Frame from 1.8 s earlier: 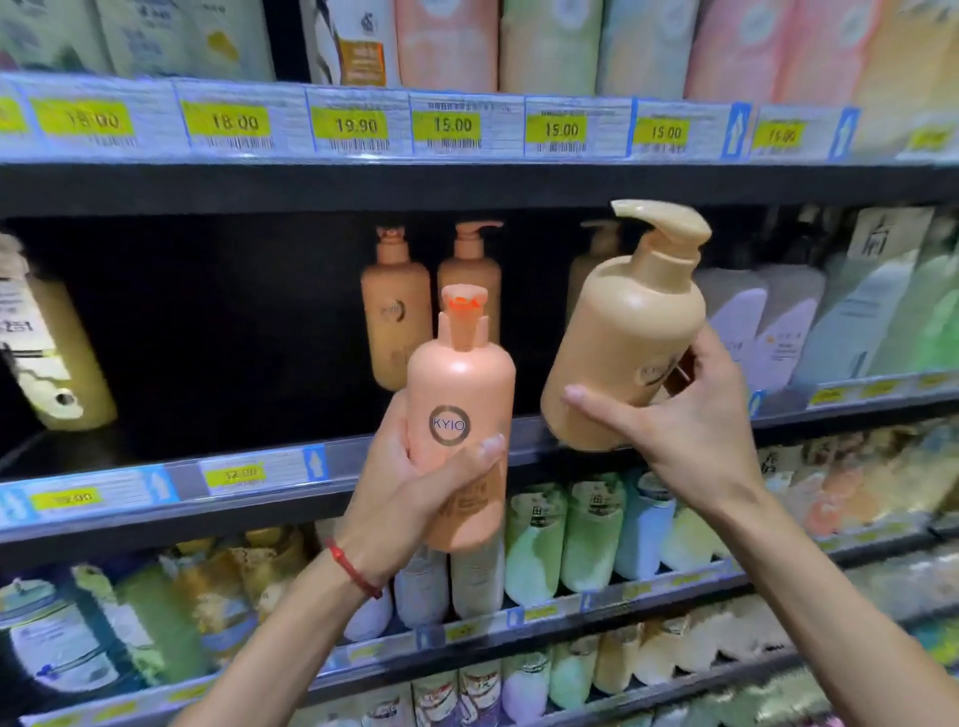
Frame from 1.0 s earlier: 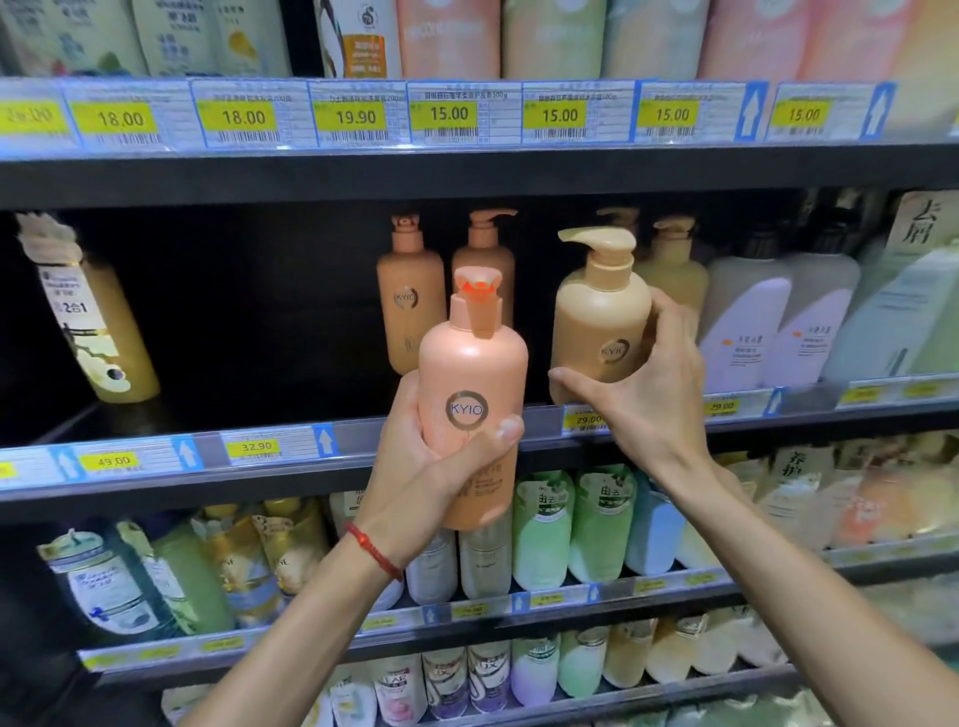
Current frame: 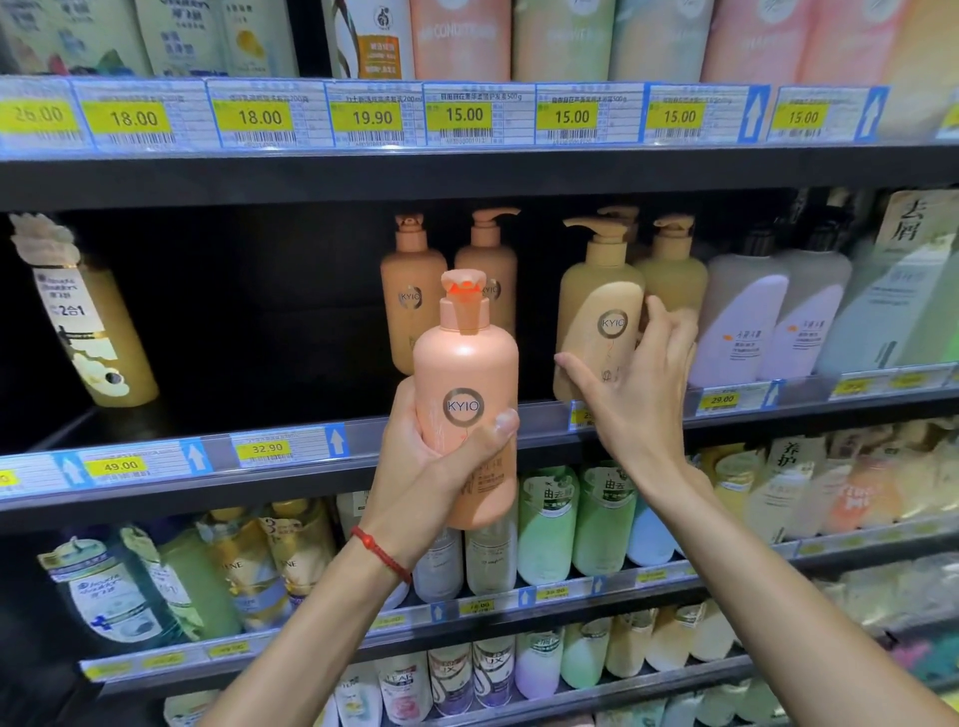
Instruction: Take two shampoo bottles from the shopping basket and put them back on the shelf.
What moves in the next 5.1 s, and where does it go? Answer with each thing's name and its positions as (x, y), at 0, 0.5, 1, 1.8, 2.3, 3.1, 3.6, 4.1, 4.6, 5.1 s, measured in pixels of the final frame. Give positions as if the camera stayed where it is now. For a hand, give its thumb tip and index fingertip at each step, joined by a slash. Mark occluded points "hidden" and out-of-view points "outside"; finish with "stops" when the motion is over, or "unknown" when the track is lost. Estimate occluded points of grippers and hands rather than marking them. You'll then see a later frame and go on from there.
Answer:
peach KYIO pump bottle: (465, 409) (502, 336) (533, 296) (521, 334) (520, 334) (560, 386) (560, 386) hidden hidden hidden
left hand: (514, 424)/(467, 380) (552, 364)/(493, 311) (584, 327)/(519, 276) (566, 359)/(499, 343) (558, 368)/(498, 355) outside/(690, 621) outside outside outside outside
right hand: (561, 356)/(647, 305) (616, 430)/(633, 394) (615, 449)/(632, 397) (624, 440)/(637, 390) (622, 438)/(637, 388) outside/(843, 616) outside outside outside outside

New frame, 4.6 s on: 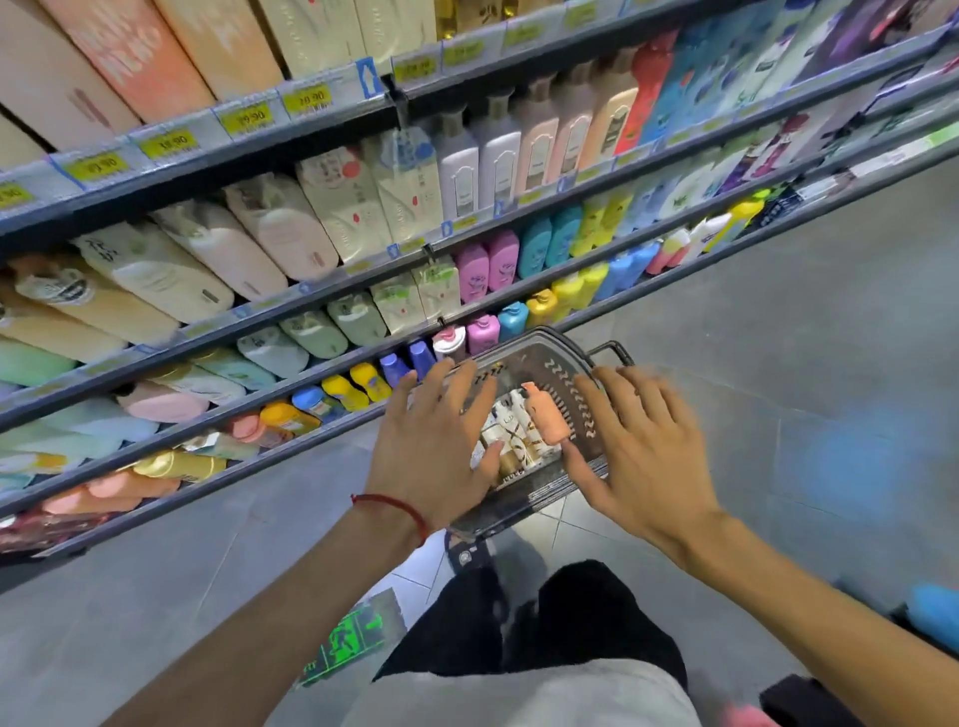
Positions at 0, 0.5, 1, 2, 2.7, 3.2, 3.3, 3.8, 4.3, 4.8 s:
peach KYIO pump bottle: (545, 414) (545, 414) (545, 414) (540, 411) (550, 420) (557, 428) (559, 426) (562, 426) (557, 425) (540, 420)
white and gold LUX pump bottle: hidden (516, 434) (516, 434) (516, 434) (516, 434) (519, 431) (520, 431) (524, 430) (513, 443) (480, 441)
left hand: (495, 444)/(480, 385) (533, 390)/(512, 366) (518, 430)/(500, 413) (501, 442)/(487, 432) (511, 436)/(503, 429) (530, 437)/(518, 424) (531, 438)/(519, 425) (538, 427)/(519, 427) (520, 438)/(510, 431) (497, 439)/(489, 426)
right hand: (568, 443)/(594, 382) (596, 380)/(591, 342) (552, 419)/(551, 392) (532, 430)/(552, 404) (539, 431)/(560, 414) (550, 442)/(565, 420) (550, 440)/(568, 419) (551, 437)/(571, 419) (546, 437)/(569, 415) (526, 447)/(542, 416)

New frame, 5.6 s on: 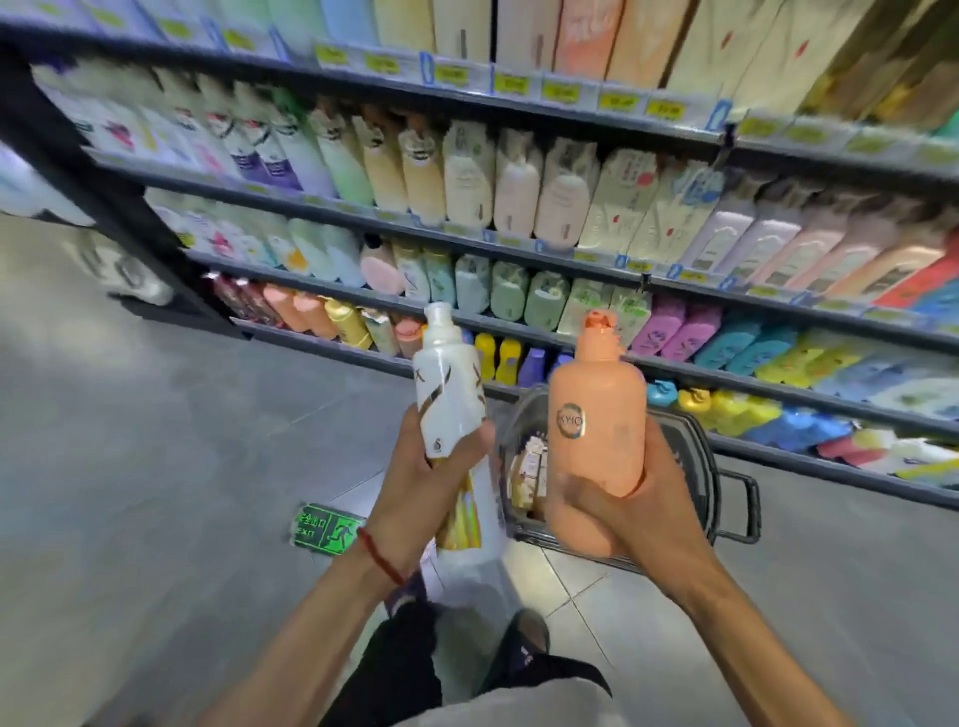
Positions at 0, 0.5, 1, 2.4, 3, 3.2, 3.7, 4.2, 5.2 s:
peach KYIO pump bottle: (596, 442) (226, 249) outside outside outside outside outside outside outside
white and gold LUX pump bottle: (454, 438) (57, 255) outside outside outside outside outside outside outside
left hand: (492, 430)/(463, 404) (89, 252)/(109, 218) outside outside outside outside outside outside outside
right hand: (558, 486)/(602, 420) (141, 289)/(241, 216) outside outside outside outside outside outside outside

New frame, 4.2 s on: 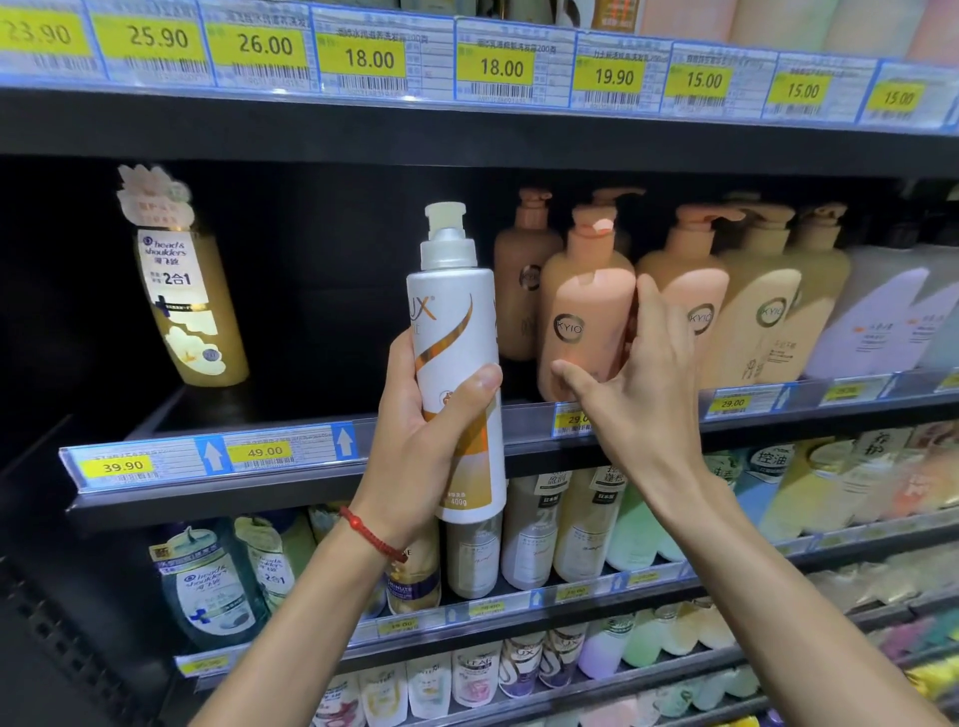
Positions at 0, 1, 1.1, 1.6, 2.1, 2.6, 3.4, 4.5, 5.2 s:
white and gold LUX pump bottle: (457, 378) (460, 381) (461, 382) (472, 373) (547, 321) (531, 307) (505, 314) (517, 310) (517, 310)
left hand: (489, 374)/(457, 322) (495, 377)/(466, 329) (497, 376)/(467, 329) (524, 365)/(462, 311) (596, 366)/(538, 287) (553, 364)/(519, 289) (537, 352)/(486, 302) (551, 408)/(491, 343) outside
right hand: (559, 365)/(642, 278) (571, 356)/(644, 291) (573, 358)/(643, 293) (603, 385)/(626, 336) (583, 443)/(596, 400) (587, 454)/(599, 395) (589, 449)/(602, 396) (614, 463)/(616, 401) outside

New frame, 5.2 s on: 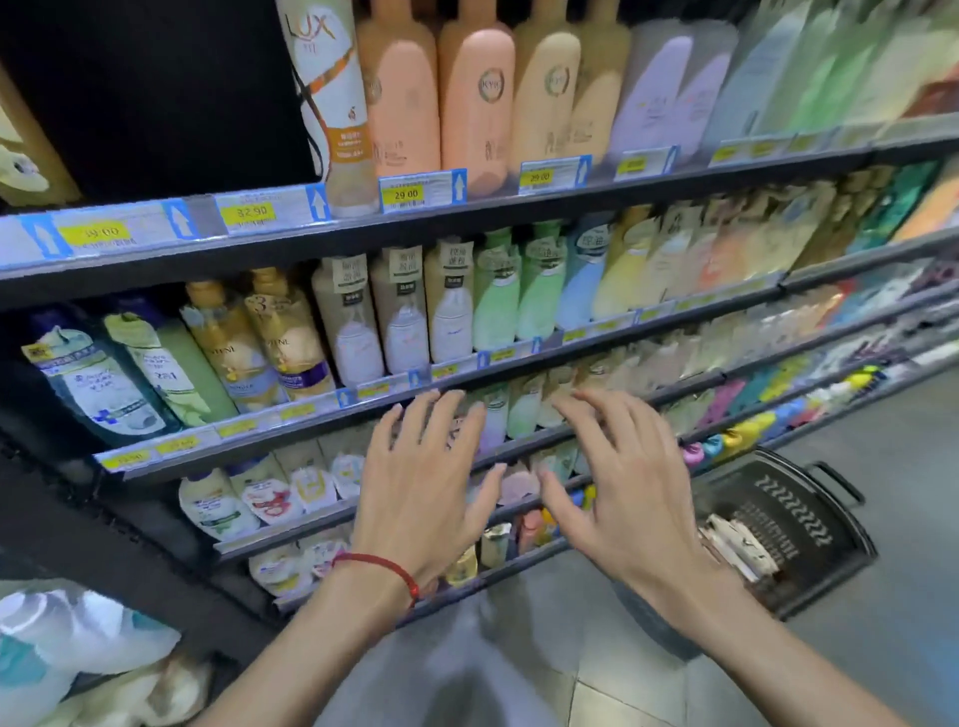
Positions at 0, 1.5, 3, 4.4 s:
left hand: (494, 466)/(468, 415) (893, 451)/(853, 429) (746, 547)/(724, 539) (741, 563)/(709, 553)
right hand: (549, 464)/(565, 404) outside/(955, 432) (760, 539)/(755, 528) (762, 544)/(766, 531)

